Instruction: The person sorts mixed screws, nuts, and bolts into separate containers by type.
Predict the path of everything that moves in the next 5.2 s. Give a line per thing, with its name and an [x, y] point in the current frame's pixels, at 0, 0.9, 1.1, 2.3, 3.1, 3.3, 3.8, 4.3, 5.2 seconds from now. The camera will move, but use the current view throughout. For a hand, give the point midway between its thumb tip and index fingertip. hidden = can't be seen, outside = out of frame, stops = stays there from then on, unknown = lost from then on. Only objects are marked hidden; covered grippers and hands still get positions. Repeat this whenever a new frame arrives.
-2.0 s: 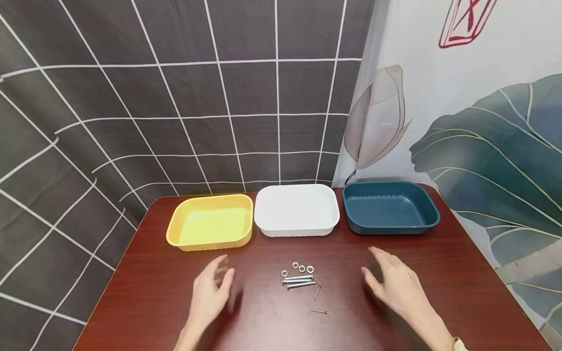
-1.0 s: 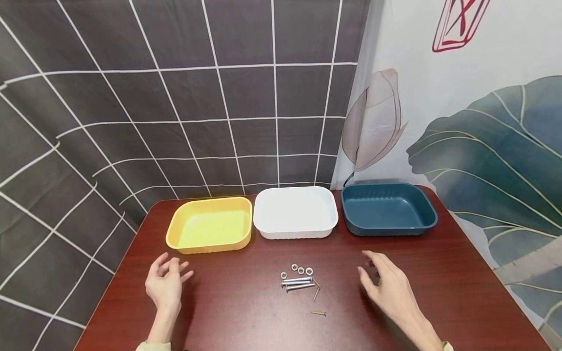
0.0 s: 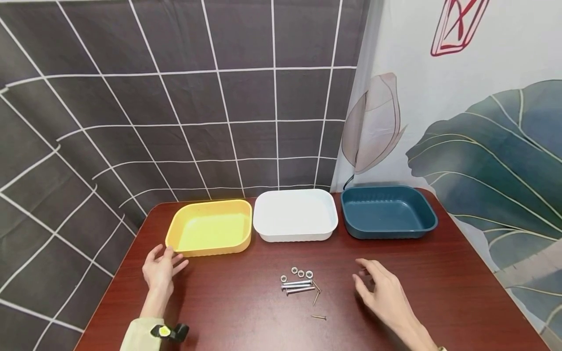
small brass screw: [319, 317] [319, 317] [319, 317] [319, 317] [318, 318] [317, 319] [315, 303] [300, 278] [266, 250]
right hand: [359, 271] [337, 296] [334, 305] [321, 321] [321, 323] [320, 323] [320, 306] [307, 281] [273, 253]

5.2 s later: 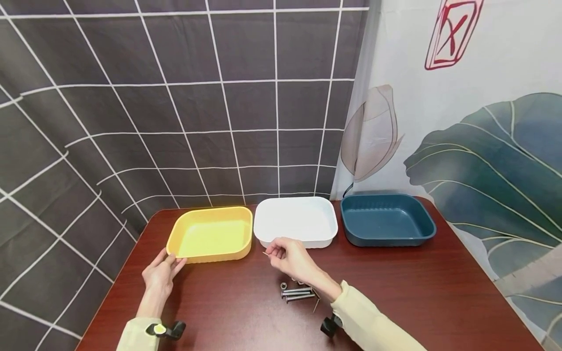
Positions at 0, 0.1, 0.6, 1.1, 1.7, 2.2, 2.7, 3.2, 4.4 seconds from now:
small brass screw: [267, 254] [264, 252] [238, 239] [231, 238] [224, 235] hidden hidden hidden hidden
right hand: [273, 258] [268, 255] [243, 242] [236, 240] [228, 238] [231, 234] [250, 227] [277, 232] [316, 262]

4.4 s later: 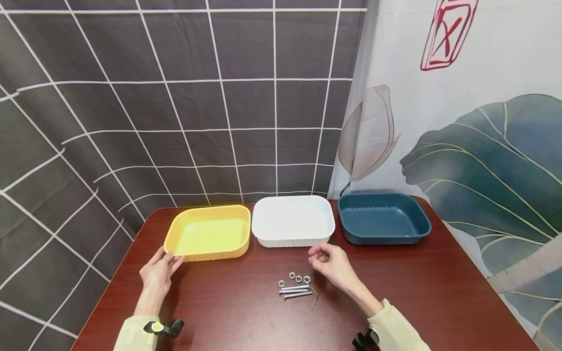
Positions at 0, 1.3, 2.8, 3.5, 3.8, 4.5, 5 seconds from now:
small brass screw: [313, 291] [313, 291] [316, 287] [308, 258] [299, 255] [267, 243] [242, 237]
right hand: [314, 260] [319, 292] [324, 292] [317, 265] [308, 260] [272, 247] [247, 240]

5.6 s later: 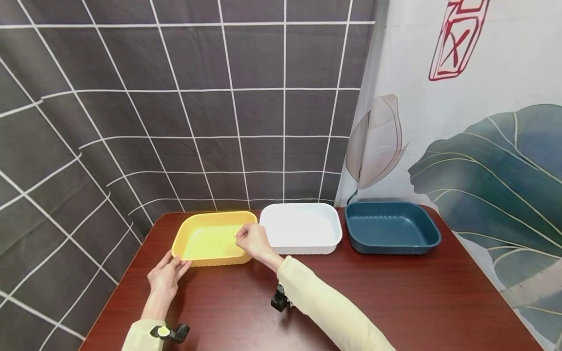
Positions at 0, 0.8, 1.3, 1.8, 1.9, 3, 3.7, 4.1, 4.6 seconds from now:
small brass screw: [236, 238] [231, 249] [231, 249] hidden hidden hidden hidden hidden hidden
right hand: [241, 240] [240, 234] [249, 235] [274, 243] [277, 245] [318, 291] [321, 305] stops

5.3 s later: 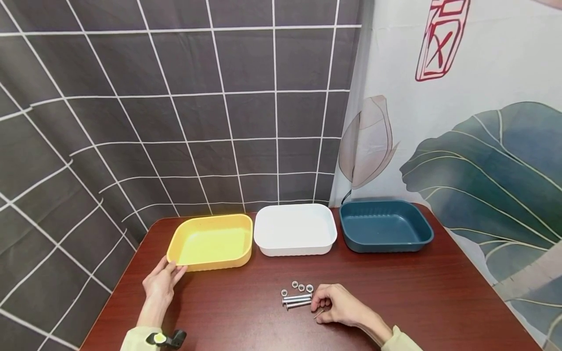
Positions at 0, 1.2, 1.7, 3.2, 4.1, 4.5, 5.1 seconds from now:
small brass screw: [318, 313] [315, 313] [311, 301] [248, 247] [228, 241] [227, 242] [222, 240]
right hand: [319, 319] [319, 318] [316, 306] [252, 249] [237, 242] [236, 243] [244, 231]

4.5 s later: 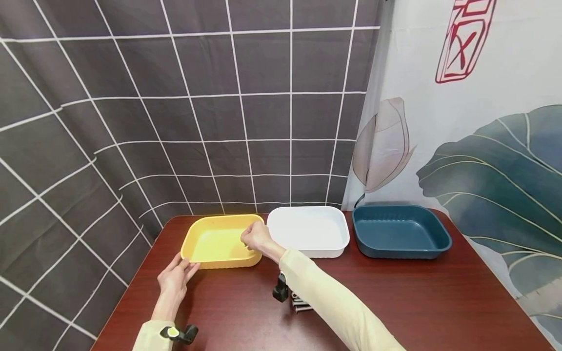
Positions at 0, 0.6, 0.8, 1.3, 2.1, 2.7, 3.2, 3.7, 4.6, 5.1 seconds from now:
left hand: [185, 257] [185, 257] [185, 257] [185, 258] [210, 257] [266, 253] [272, 251] stops
right hand: [248, 243] [257, 231] [268, 229] [296, 230] [325, 241] [333, 256] [335, 260] [333, 272] [328, 288] [326, 290]

